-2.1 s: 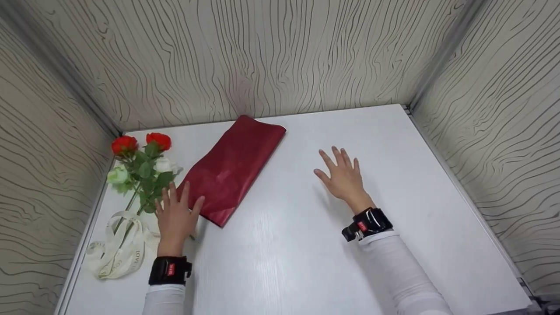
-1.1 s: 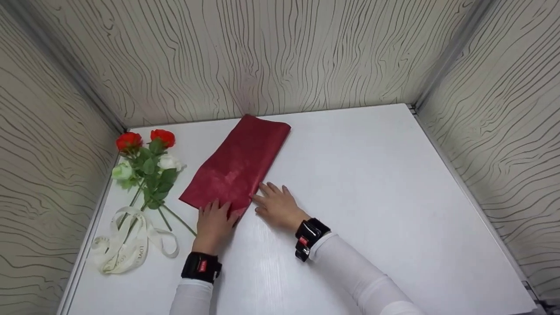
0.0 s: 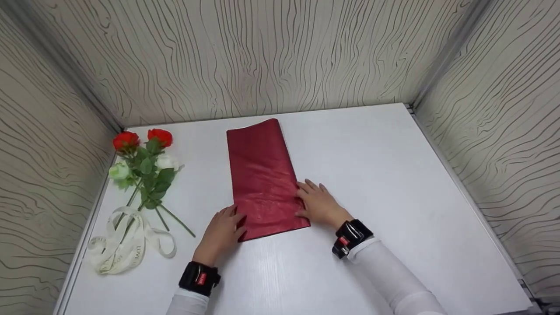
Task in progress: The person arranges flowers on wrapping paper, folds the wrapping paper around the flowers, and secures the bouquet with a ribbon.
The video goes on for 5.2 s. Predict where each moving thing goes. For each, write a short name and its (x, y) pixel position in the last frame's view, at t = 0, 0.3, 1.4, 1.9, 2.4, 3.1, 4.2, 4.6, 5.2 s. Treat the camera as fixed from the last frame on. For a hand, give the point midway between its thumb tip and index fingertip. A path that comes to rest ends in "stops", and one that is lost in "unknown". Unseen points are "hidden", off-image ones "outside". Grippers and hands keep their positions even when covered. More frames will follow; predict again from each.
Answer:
dark red wrapping paper: (264, 180) (268, 187) (268, 185) (268, 185) (285, 169) (289, 173) (286, 179) (276, 185) (271, 187)
right hand: (301, 212) (315, 208) (280, 230) (306, 201) (357, 174) (363, 179) (332, 203) (327, 202) (335, 197)

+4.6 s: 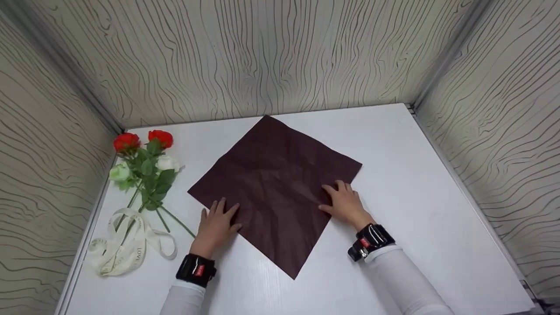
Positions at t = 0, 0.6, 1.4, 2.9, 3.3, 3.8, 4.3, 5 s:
pale green rose: (154, 201) (154, 201) (154, 201) (173, 171) (232, 152) (256, 153) stops
right hand: (328, 203) (336, 198) (341, 196) stops

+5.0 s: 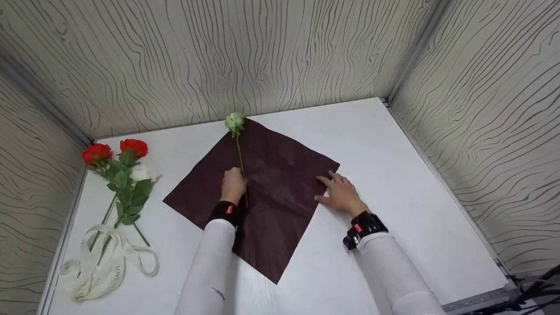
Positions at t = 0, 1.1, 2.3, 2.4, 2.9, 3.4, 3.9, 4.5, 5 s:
red rose: (119, 192) (120, 192) (113, 191) (111, 188) (124, 167) (198, 138) (250, 145) (256, 153) (256, 153)
left hand: (251, 186) (147, 216) (137, 229) (137, 227) (150, 207) (218, 178) (260, 180) (266, 188) (267, 183)

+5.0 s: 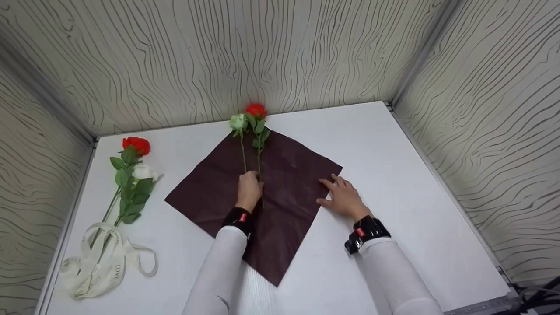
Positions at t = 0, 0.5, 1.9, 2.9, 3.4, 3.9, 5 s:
white rose: (126, 208) (126, 208) (121, 212) (133, 205) (141, 208) (142, 205) (109, 163)
left hand: (268, 185) (271, 186) (127, 229) (136, 217) (144, 220) (142, 219) (144, 178)

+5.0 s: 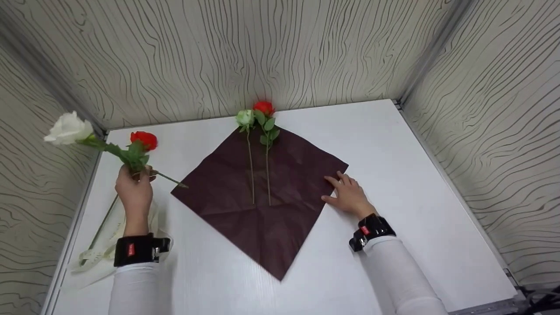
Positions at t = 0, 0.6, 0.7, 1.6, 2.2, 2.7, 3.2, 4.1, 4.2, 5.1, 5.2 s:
white rose: (120, 154) (214, 151) (227, 153) (257, 160) stops
cream printed ribbon: (112, 242) (126, 236) stops
left hand: (152, 171) (222, 163) (233, 164) (264, 169) (267, 191) (267, 192) (269, 194) (269, 196) (269, 196) (137, 205) (117, 215)

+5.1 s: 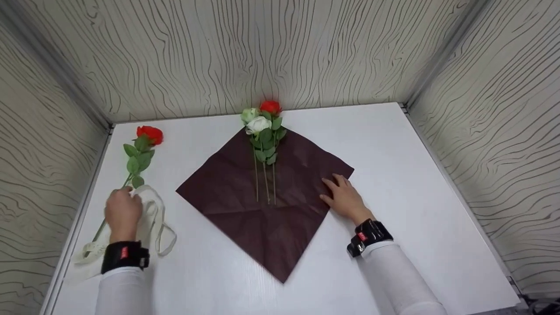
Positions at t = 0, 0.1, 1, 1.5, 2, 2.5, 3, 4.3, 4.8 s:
red rose: (125, 184) (125, 184) (125, 181) (113, 146) (93, 128) (187, 123) (256, 135) (269, 147) (268, 148)
left hand: (142, 200) (122, 209) (114, 222) (115, 198) (125, 179) (200, 174) (263, 174) (283, 178) (282, 181)

